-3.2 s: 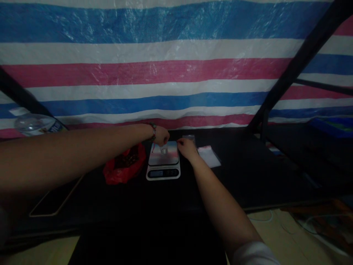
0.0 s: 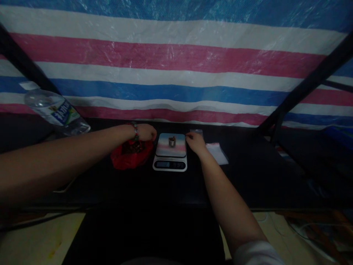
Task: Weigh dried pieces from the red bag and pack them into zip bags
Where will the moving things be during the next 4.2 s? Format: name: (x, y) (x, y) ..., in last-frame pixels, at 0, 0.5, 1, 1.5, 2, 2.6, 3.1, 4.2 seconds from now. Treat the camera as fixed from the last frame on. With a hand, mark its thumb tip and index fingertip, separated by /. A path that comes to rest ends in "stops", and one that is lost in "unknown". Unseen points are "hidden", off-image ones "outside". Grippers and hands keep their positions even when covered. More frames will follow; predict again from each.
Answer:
left hand: (150, 137)/(153, 141) (154, 144)/(154, 144) (155, 144)/(155, 144) (147, 138)/(145, 137) (131, 149)/(130, 151) (129, 151)/(129, 153) (135, 143)/(138, 144) (164, 134)/(170, 130)
right hand: (187, 138)/(184, 136) (191, 138)/(188, 135) (193, 137)/(190, 135) (192, 136)/(187, 131) (180, 125)/(173, 131) (188, 133)/(183, 131) (186, 133)/(183, 133) (191, 130)/(187, 129)

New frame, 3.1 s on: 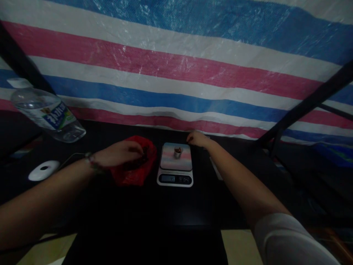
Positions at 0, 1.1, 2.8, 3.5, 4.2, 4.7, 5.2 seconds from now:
left hand: (141, 155)/(143, 157) (175, 148)/(181, 144) (179, 147)/(181, 150) unknown
right hand: (191, 143)/(187, 143) (198, 143)/(194, 140) (198, 146)/(193, 144) stops

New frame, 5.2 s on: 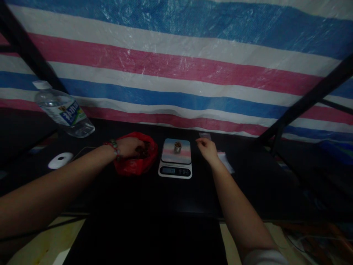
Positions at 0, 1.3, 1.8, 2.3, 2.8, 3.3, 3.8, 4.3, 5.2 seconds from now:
small clear zip bag: (226, 162) (226, 162) (226, 162) (226, 162) (220, 159) (215, 156) (214, 153) (158, 156) (157, 154)
right hand: (199, 143)/(195, 141) (198, 142)/(194, 141) (198, 142)/(194, 141) (208, 141)/(206, 141) (213, 158)/(215, 156) (214, 163)/(214, 165) (218, 148)/(218, 149) (160, 148)/(157, 151) (158, 156)/(153, 148)

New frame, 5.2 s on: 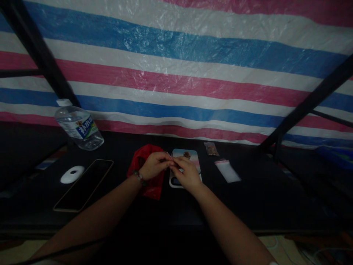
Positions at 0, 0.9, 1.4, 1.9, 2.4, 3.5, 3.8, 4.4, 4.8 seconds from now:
small clear measuring cup: (187, 155) (187, 155) (187, 155) (187, 155) (187, 155) (182, 157) (180, 159) (183, 158) (189, 155)
small clear zip bag: (173, 164) (174, 165) (173, 164) (172, 164) (165, 159) (171, 162) (171, 162) (172, 160) (166, 158)
left hand: (174, 163)/(171, 165) (168, 166)/(165, 170) (172, 164)/(168, 170) (173, 173)/(178, 154) (170, 167)/(172, 152) (175, 168)/(173, 158) (176, 170)/(174, 160) (177, 167)/(174, 156) (174, 163)/(171, 151)
right hand: (172, 166)/(167, 158) (179, 164)/(177, 168) (177, 164)/(170, 160) (171, 168)/(169, 159) (196, 141)/(192, 139) (182, 163)/(181, 149) (180, 166)/(179, 157) (181, 164)/(181, 145) (187, 158)/(186, 147)

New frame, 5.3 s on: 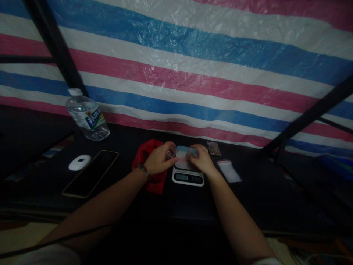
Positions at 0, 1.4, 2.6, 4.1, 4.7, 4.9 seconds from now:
small clear zip bag: (172, 153) (183, 160) (133, 126) (140, 138) stops
left hand: (178, 159)/(176, 147) (182, 160)/(181, 162) (130, 120)/(135, 112) (144, 137)/(143, 135) stops
right hand: (191, 157)/(190, 148) (188, 153)/(189, 153) (171, 159)/(163, 159) (153, 161)/(147, 158) (151, 163)/(147, 163) (153, 162)/(147, 162)

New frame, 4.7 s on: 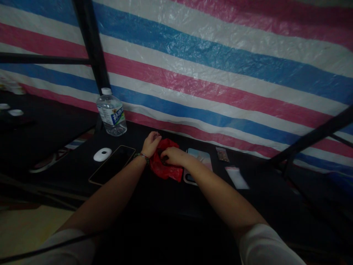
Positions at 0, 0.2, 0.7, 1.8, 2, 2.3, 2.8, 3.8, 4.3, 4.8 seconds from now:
pinch of brown dried pieces: hidden hidden (165, 157) (201, 151) (203, 151) (202, 152) (203, 151) (210, 161) (208, 148) (208, 154)
right hand: (166, 162)/(161, 161) (167, 161)/(161, 161) (166, 158)/(162, 156) (202, 153)/(199, 150) (203, 152)/(200, 149) (205, 154)/(200, 152) (204, 155)/(200, 152) (209, 164)/(210, 163) (207, 150)/(206, 149) (208, 155)/(206, 155)

